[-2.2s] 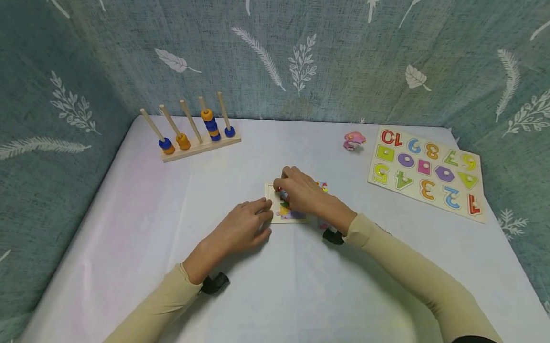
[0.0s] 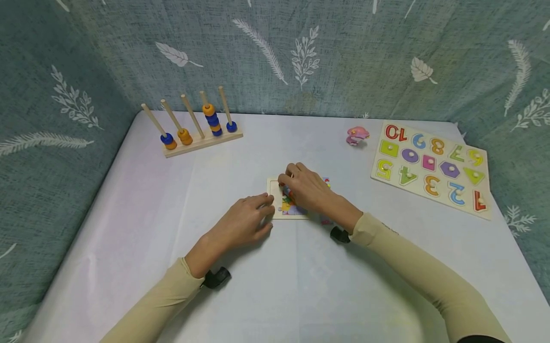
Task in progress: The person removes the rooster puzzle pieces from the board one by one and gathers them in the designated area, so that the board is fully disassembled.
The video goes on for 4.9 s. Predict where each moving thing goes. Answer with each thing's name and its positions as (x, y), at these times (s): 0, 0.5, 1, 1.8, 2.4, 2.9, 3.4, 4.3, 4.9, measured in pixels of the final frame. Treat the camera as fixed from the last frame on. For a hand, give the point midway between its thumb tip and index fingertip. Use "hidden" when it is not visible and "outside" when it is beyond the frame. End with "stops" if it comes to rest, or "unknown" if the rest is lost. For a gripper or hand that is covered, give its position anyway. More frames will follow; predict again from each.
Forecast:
light blue puzzle piece with red tab: (286, 189) (286, 189) (286, 190) (294, 184) (318, 177) (335, 178) (342, 181) stops
right hand: (278, 186) (278, 187) (278, 187) (289, 184) (311, 179) (326, 179) (333, 182) (331, 183) (327, 180)

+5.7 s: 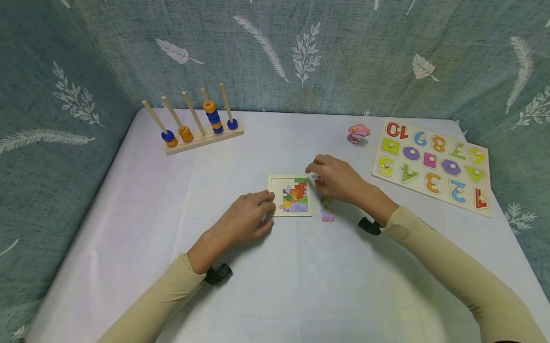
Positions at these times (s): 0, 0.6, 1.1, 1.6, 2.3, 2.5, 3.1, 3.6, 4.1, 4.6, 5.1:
green and orange puzzle piece: (289, 196) (289, 196) (289, 196) (288, 196) (288, 195) (288, 195) (288, 195) (288, 196) (288, 196) (294, 192) (308, 195)
right hand: (303, 178) (292, 183) (282, 189) (280, 198) (278, 199) (278, 199) (278, 199) (280, 196) (280, 196) (285, 191) (299, 194)

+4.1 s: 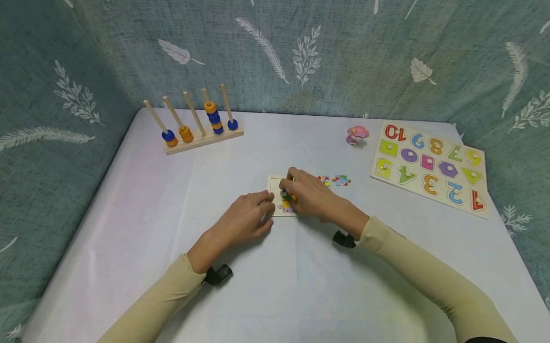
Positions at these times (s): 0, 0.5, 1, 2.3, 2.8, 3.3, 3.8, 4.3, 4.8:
green and orange puzzle piece: (288, 196) (294, 192) (308, 195) (348, 198) (344, 197) (343, 198) (343, 198) (344, 197) hidden
right hand: (280, 196) (285, 191) (299, 194) (339, 198) (335, 199) (334, 200) (335, 199) (334, 198) (321, 195)

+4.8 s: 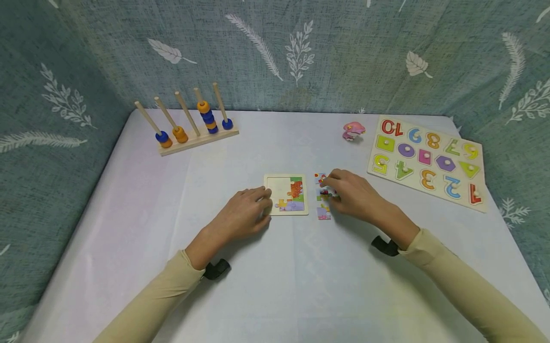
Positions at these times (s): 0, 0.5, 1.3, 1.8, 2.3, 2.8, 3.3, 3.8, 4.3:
right hand: (317, 193) (302, 194) (282, 201) (278, 205) stops

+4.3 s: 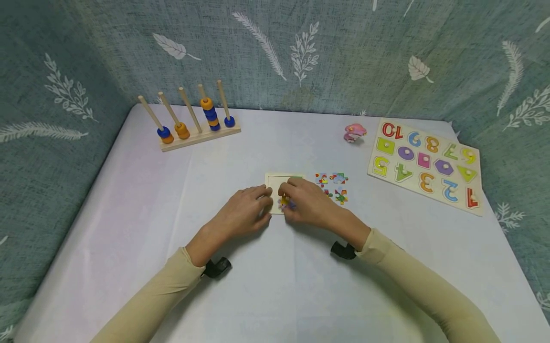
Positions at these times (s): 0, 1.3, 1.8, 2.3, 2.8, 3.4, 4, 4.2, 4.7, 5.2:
yellow and lavender puzzle piece: (286, 201) (322, 195) (334, 199) (347, 204) (349, 206) (344, 211) stops
right hand: (277, 201) (310, 199) (321, 201) (334, 205) (337, 206) (334, 214) (333, 217) (332, 212) (326, 206) (314, 197)

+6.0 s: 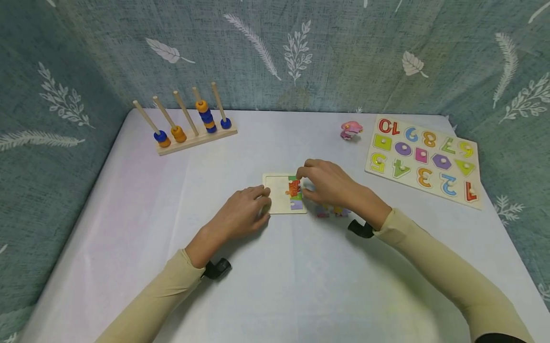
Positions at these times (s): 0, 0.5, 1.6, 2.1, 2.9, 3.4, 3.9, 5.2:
right hand: (293, 186) (283, 184) (281, 187) (282, 187) (281, 184) stops

